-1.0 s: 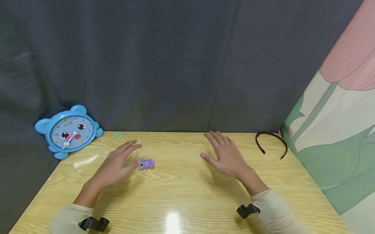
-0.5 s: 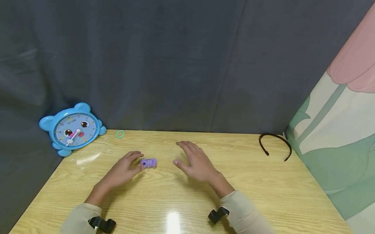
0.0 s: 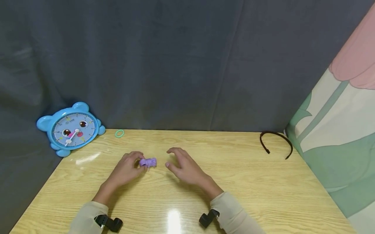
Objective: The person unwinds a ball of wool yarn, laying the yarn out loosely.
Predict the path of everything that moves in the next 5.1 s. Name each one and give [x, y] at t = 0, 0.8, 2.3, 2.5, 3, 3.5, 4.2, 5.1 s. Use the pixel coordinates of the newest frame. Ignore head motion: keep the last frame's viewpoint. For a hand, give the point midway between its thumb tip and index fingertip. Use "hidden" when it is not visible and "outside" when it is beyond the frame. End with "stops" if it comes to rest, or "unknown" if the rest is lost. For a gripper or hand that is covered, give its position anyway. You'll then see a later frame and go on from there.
small purple ball of yarn: [148, 162] [164, 158] [161, 154] [159, 152] [155, 150] [153, 149] [149, 146] [147, 146]
left hand: [149, 164] [165, 161] [161, 158] [159, 156] [154, 152] [152, 151] [149, 147] [146, 148]
right hand: [171, 157] [170, 158] [198, 156] [203, 153] [207, 152] [216, 146] [237, 142] [256, 144]

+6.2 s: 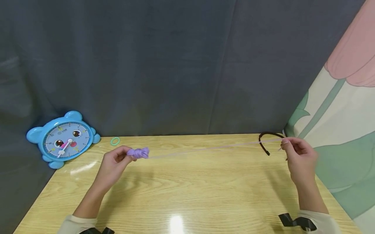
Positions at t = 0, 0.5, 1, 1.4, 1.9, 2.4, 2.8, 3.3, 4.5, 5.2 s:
small purple ball of yarn: [139, 153] [135, 151] [136, 152] [143, 156] stops
left hand: [138, 155] [134, 153] [136, 153] [143, 156] [146, 158] stops
right hand: [288, 141] [298, 145] [289, 159] [281, 159] [252, 151] [217, 153] [189, 161] [166, 167] [180, 164] [192, 154]

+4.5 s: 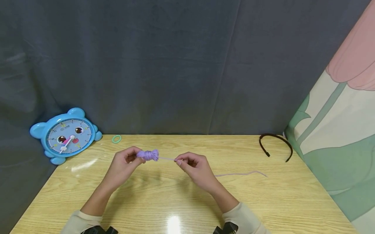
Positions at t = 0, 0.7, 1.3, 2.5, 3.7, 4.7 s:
small purple ball of yarn: [148, 155] [147, 155] [145, 154] [144, 154] [141, 151] [139, 151]
left hand: [148, 158] [147, 156] [145, 155] [143, 154] [141, 152] [139, 152]
right hand: [181, 162] [193, 153] [207, 152] [225, 145] [252, 140] [266, 136]

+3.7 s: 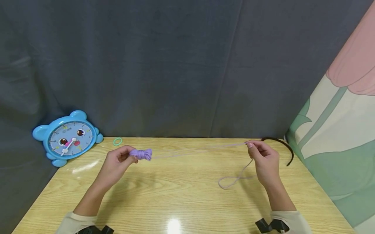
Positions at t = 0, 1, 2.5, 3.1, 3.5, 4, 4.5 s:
small purple ball of yarn: [141, 154] [140, 154] [127, 147] [123, 145] [123, 150] [121, 150] [125, 151]
left hand: [142, 155] [140, 155] [128, 148] [124, 145] [122, 149] [120, 150] [125, 151]
right hand: [252, 144] [266, 140] [284, 137] [289, 137] [300, 136] [294, 140] [280, 161]

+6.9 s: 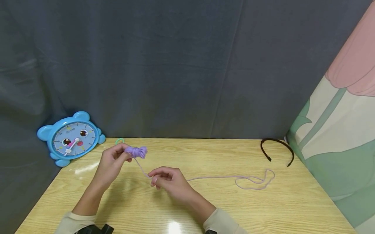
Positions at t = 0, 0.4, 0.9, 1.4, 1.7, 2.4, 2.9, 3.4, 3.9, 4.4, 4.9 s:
left hand: [136, 152] [136, 152] [136, 153] [137, 154] [137, 154] [137, 153] [135, 152] [135, 151] [133, 151] [131, 148] [129, 148]
right hand: [155, 178] [169, 176] [190, 158] [201, 156] [208, 154] [220, 148] [226, 145] [236, 141] [246, 138] [251, 136] [258, 135]

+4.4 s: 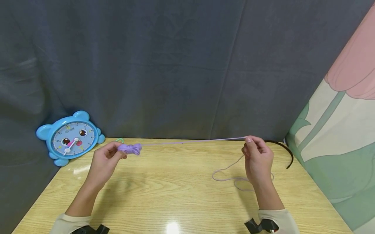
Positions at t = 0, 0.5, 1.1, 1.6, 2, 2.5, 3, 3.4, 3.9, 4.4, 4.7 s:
small purple ball of yarn: [130, 149] [129, 148] [126, 148] [122, 145] [122, 147] [116, 144] [117, 144] [117, 146] [114, 145] [121, 147] [126, 149]
left hand: [130, 149] [129, 148] [126, 147] [122, 146] [122, 148] [116, 145] [118, 146] [117, 146] [115, 146] [121, 147] [126, 149]
right hand: [251, 138] [257, 137] [269, 134] [273, 135] [283, 134] [289, 137] [293, 151] [296, 153] [299, 155] [289, 155] [285, 155]

